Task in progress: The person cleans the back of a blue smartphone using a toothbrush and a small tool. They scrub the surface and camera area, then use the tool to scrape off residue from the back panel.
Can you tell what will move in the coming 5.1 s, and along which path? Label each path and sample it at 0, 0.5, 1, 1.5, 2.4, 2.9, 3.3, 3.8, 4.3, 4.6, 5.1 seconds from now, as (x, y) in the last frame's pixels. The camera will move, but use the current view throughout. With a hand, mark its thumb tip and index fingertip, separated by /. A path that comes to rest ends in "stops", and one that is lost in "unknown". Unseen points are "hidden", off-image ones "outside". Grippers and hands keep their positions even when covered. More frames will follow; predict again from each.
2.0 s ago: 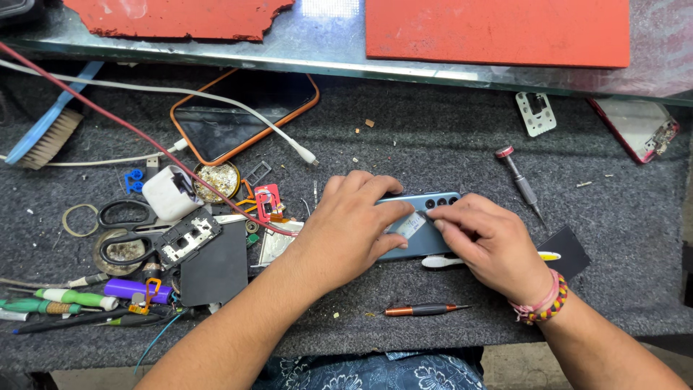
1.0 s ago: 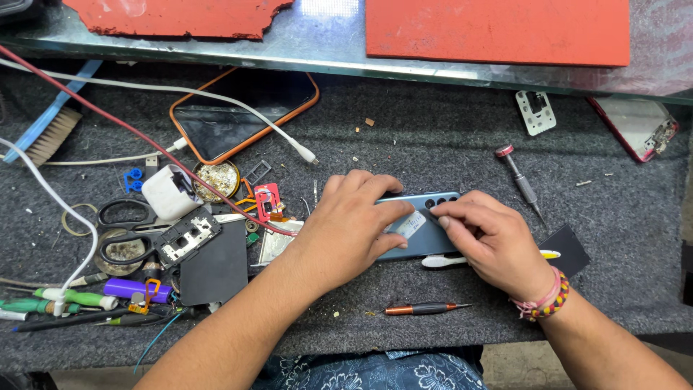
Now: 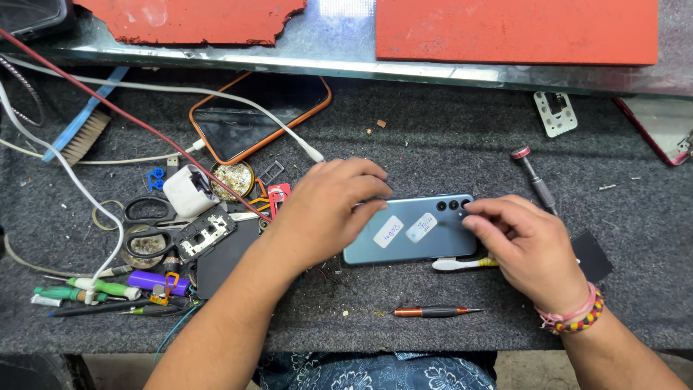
white and yellow toothbrush: (487, 262) (487, 262) (482, 261) (506, 262) (501, 260) (496, 258) (495, 257) (499, 258) (488, 249) (462, 238) (438, 235)
small metal scraper blade: (462, 212) (437, 236) (452, 250) (452, 250) (452, 250) (452, 250) (452, 250) hidden hidden hidden hidden
black flex ribbon cable: hidden hidden hidden hidden hidden (274, 263) (276, 260) (381, 242) (393, 250) (410, 222) (406, 244)
left hand: (383, 211)/(388, 199) (392, 237)/(391, 196) (358, 179)/(360, 168) (322, 180)/(318, 169) (279, 292)/(274, 266) (251, 268)/(242, 259) (274, 284)/(266, 255) (381, 274)/(365, 256) (394, 242)/(398, 223) (401, 257)/(410, 228) (403, 263)/(412, 233)
right hand: (471, 224)/(469, 210) (455, 241)/(455, 226) (469, 278)/(466, 256) (498, 258)/(496, 242) (491, 246)/(491, 226) (485, 244)/(491, 225) (484, 244)/(488, 226) (484, 246)/(485, 224) (494, 249)/(486, 224) (483, 251)/(472, 229) (460, 251)/(442, 228)

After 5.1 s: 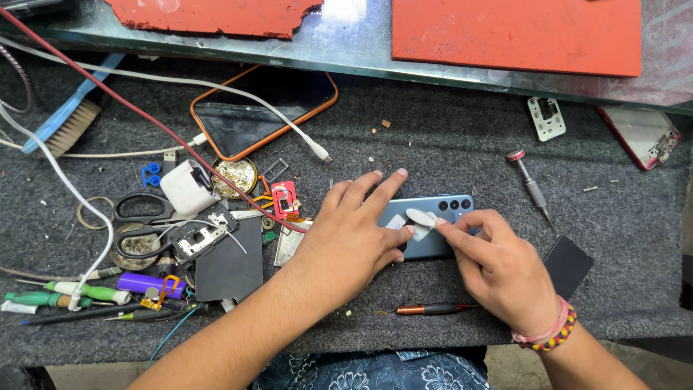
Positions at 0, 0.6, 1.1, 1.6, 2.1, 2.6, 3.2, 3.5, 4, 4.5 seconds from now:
white and yellow toothbrush: (455, 232) (460, 226) (462, 230) (496, 218) (459, 237) (458, 232) (451, 237) (450, 240) (453, 238) (456, 239)
black flex ribbon cable: (403, 243) (409, 225) (408, 226) (407, 222) (387, 220) (391, 221) (386, 221) stops
left hand: (400, 262)/(409, 232) (398, 262)/(408, 233) (401, 259)/(410, 230) (402, 231)/(394, 217) (398, 256)/(402, 230) stops
right hand: (454, 250)/(437, 227) (461, 242)/(450, 218) (465, 245)/(452, 225) (491, 222)/(493, 201) (469, 252)/(453, 232) (466, 249)/(452, 230) (461, 255)/(445, 237) (458, 252)/(442, 234) (457, 250)/(442, 231) (460, 250)/(446, 229)

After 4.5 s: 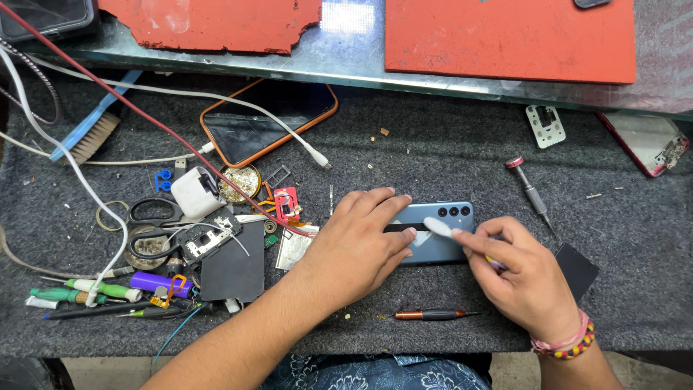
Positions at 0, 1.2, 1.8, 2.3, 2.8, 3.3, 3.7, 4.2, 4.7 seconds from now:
white and yellow toothbrush: (470, 245) (513, 227) (502, 225) (500, 229) (502, 232) (485, 252) (466, 252) (475, 239) (467, 239)
black flex ribbon cable: (397, 227) (410, 229) (391, 234) (391, 234) (421, 234) (423, 233) (413, 231) (401, 228) (400, 227)
right hand: (474, 256)/(460, 235) (523, 220)/(533, 206) (509, 224)/(514, 210) (507, 229)/(511, 215) (493, 235)/(501, 219) (477, 256)/(474, 230) (467, 264)/(460, 243) (475, 254)/(469, 233) (471, 250)/(465, 233)

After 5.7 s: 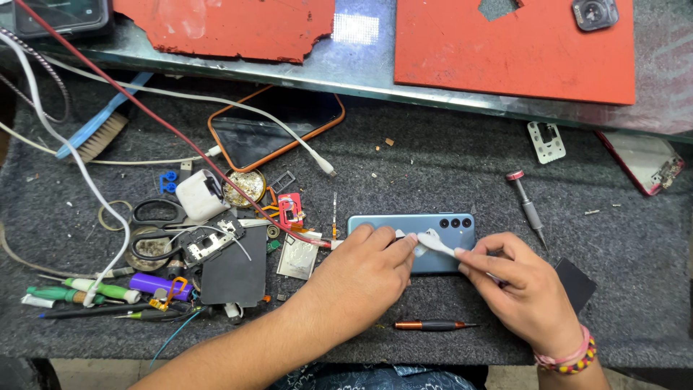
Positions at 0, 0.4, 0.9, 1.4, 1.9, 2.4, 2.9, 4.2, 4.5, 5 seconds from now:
white and yellow toothbrush: (466, 257) (477, 252) (473, 256) (517, 228) stops
small metal scraper blade: (481, 271) (481, 271) (481, 271) (481, 271) (475, 260) (468, 249) (461, 238) (434, 237) (435, 237) (433, 243)
black flex ribbon cable: (401, 238) (416, 237) (417, 236) (419, 241) (421, 242) (424, 244) (423, 243) hidden hidden (421, 239)
left hand: (399, 281)/(402, 256) (398, 282)/(401, 257) (398, 279)/(401, 257) (398, 278)/(407, 258) (402, 280)/(414, 258) (412, 297)/(421, 247) (411, 296)/(419, 244) (409, 272)/(418, 239) (408, 272)/(419, 240) (411, 278)/(421, 243)
right hand: (468, 269)/(461, 249) (469, 266)/(463, 245) (467, 267)/(462, 247) (514, 234)/(522, 217) (482, 271)/(485, 244) (494, 266)/(498, 241) (475, 250)/(473, 238) (452, 246)/(448, 234) (452, 247)/(447, 235) (449, 251)/(444, 242)

